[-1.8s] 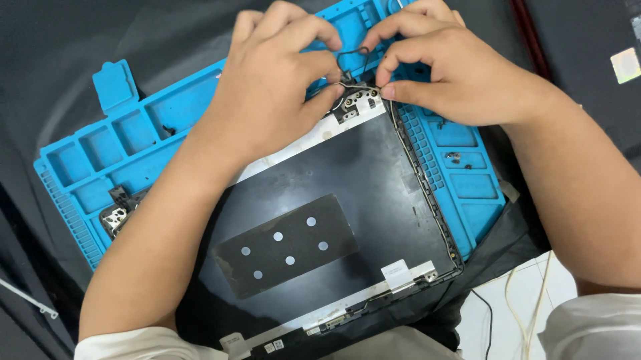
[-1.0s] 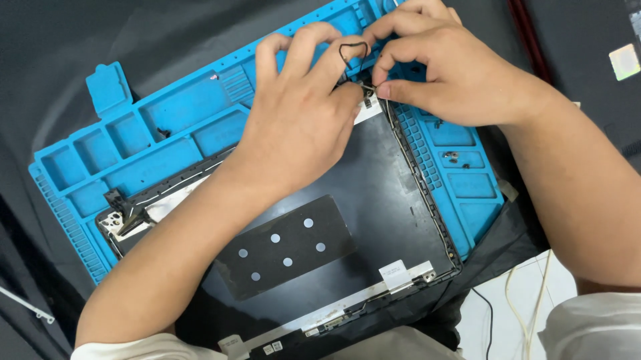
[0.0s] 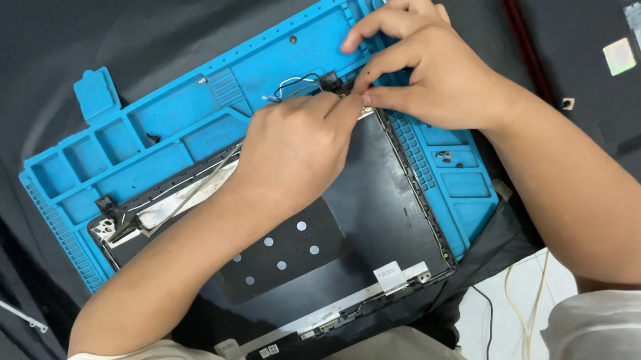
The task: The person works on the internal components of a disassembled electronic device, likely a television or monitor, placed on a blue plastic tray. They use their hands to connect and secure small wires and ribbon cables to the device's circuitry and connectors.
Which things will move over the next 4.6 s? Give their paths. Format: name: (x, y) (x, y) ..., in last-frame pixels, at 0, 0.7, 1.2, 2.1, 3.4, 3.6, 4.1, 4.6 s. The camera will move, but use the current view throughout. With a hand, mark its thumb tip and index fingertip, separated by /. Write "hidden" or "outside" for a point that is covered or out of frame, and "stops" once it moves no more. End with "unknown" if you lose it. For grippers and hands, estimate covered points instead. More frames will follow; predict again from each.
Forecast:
thin black and white antenna wires: (312, 84) (353, 102) (356, 102) (357, 104) (365, 101) (367, 106) (362, 101) (361, 108)
left hand: (346, 118)/(349, 110) (343, 133)/(341, 127) (350, 150)/(343, 132) (338, 113)/(352, 100) (354, 107)/(343, 101) (351, 119)/(348, 107) (350, 122)/(346, 113) (349, 124)/(344, 120)
right hand: (366, 107)/(363, 97) (372, 110)/(366, 101) (376, 104)/(370, 99) (376, 113)/(373, 92) (379, 109)/(374, 89) (377, 109)/(373, 89) (376, 106)/(371, 86) (376, 115)/(374, 104)

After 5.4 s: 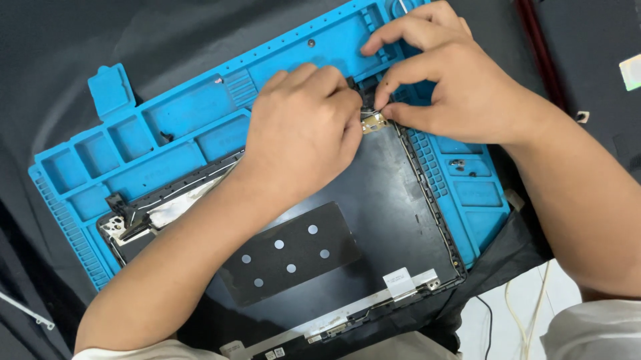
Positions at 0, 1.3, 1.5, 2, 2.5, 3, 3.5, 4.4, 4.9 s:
left hand: (354, 115)/(348, 115) (349, 114)/(342, 115) (348, 114)/(344, 115) (357, 123)/(354, 116) (358, 116)/(354, 108) (361, 119)/(356, 101) (363, 119)/(358, 107) (364, 112)/(358, 103) (358, 124)/(353, 117)
right hand: (388, 119)/(386, 111) (386, 124)/(381, 115) (390, 121)/(384, 112) (392, 127)/(383, 115) (396, 130)/(383, 118) (398, 128)/(382, 114) (395, 128)/(384, 110) (395, 129)/(386, 111) (395, 122)/(382, 111)

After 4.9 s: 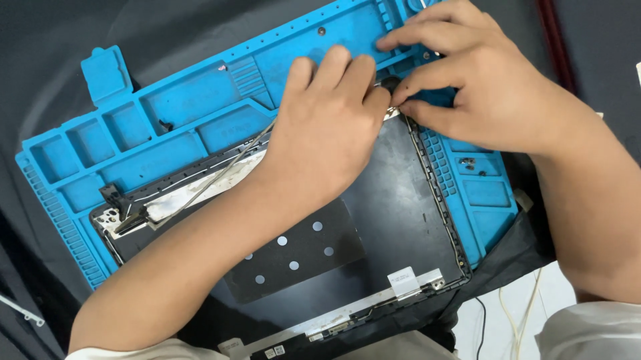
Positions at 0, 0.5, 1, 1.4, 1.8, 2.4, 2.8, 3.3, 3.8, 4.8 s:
thin black and white antenna wires: (392, 110) (333, 83) (338, 92) (346, 97) (337, 88) (333, 106) (329, 100) (324, 105) stops
small brass-colored metal tab: (392, 113) (375, 131) (372, 130) (374, 133) (378, 126) (377, 130) (374, 130) (375, 132) stops
left hand: (374, 115)/(369, 107) (329, 159)/(326, 144) (321, 155)/(331, 127) (333, 150)/(331, 139) (335, 159)/(337, 152) (354, 176)/(357, 125) (330, 176)/(337, 141) (357, 197)/(338, 163) (368, 205)/(343, 142) (374, 211)/(345, 153)
right hand: (414, 114)/(402, 102) (405, 133)/(381, 124) (384, 127)/(382, 112) (390, 129)/(381, 112) (392, 128)/(382, 114) (390, 127)/(382, 115) (390, 132)/(384, 119) (390, 130)/(381, 116) (389, 132)/(382, 115) (389, 130)/(375, 115)

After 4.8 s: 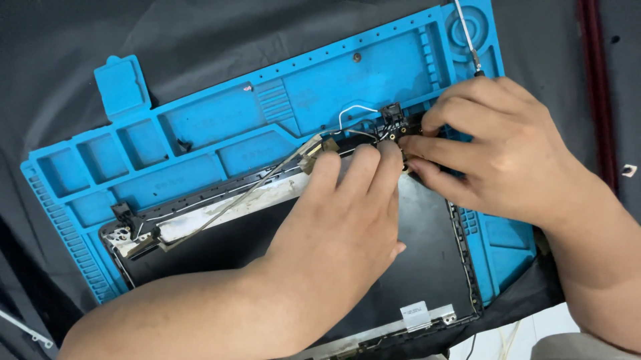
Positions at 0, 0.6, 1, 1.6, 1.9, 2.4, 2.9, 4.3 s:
thin black and white antenna wires: (353, 130) (352, 131) (355, 129) (395, 121) (387, 130) (382, 132) (380, 136) (397, 136)
small brass-colored metal tab: (407, 168) (400, 163) (402, 164) (403, 162) (399, 164) (397, 170) (394, 170) (395, 162)
left hand: (393, 246)/(367, 179) (398, 255)/(365, 190) (406, 252)/(379, 174) (362, 176)/(361, 141) (360, 132)/(367, 125) (362, 135)/(365, 122) (359, 129)/(367, 117) (382, 135)/(394, 123)
right hand: (419, 161)/(407, 145) (415, 163)/(408, 146) (420, 160)/(409, 145) (418, 163)/(412, 147) (418, 160)/(407, 146) (411, 168)/(395, 155) (411, 170)/(400, 155) (414, 160)/(405, 147)

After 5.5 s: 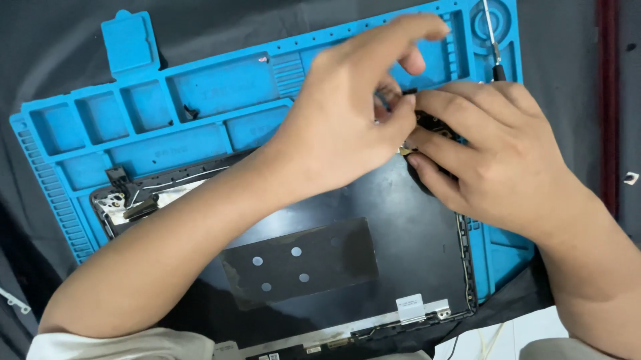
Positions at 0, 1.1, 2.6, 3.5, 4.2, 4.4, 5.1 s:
thin black and white antenna wires: (389, 103) (392, 119) (395, 123) (401, 109) (402, 106) (401, 106) hidden
left hand: (405, 98)/(440, 25) (379, 108)/(405, 76) (357, 124)/(383, 102) (373, 136)/(366, 139) (368, 134)/(364, 134) (365, 139)/(363, 139) (405, 119)/(394, 97)

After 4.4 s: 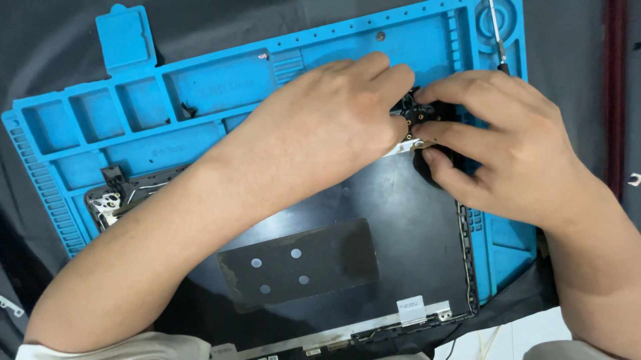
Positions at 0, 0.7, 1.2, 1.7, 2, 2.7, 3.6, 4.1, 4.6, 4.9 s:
thin black and white antenna wires: (407, 102) hidden hidden (409, 104) (404, 88) (405, 90) (401, 90) hidden hidden hidden
small brass-colored metal tab: (422, 144) hidden hidden (412, 147) hidden hidden (405, 159) stops
left hand: (369, 134)/(367, 135) (411, 114)/(401, 92) (400, 123)/(423, 88) (392, 116)/(427, 81) (397, 111)/(429, 54) (398, 123)/(423, 62) (389, 120)/(403, 107) (402, 119)/(432, 82) (397, 132)/(396, 104) (394, 127)/(388, 109)
right hand: (433, 151)/(422, 135) (422, 151)/(409, 130) (417, 155)/(404, 134) (423, 148)/(410, 122) (433, 135)/(407, 104) (441, 132)/(410, 106) (424, 138)/(419, 120) (425, 140)/(409, 134) (425, 141)/(403, 138) (423, 140)/(408, 136)

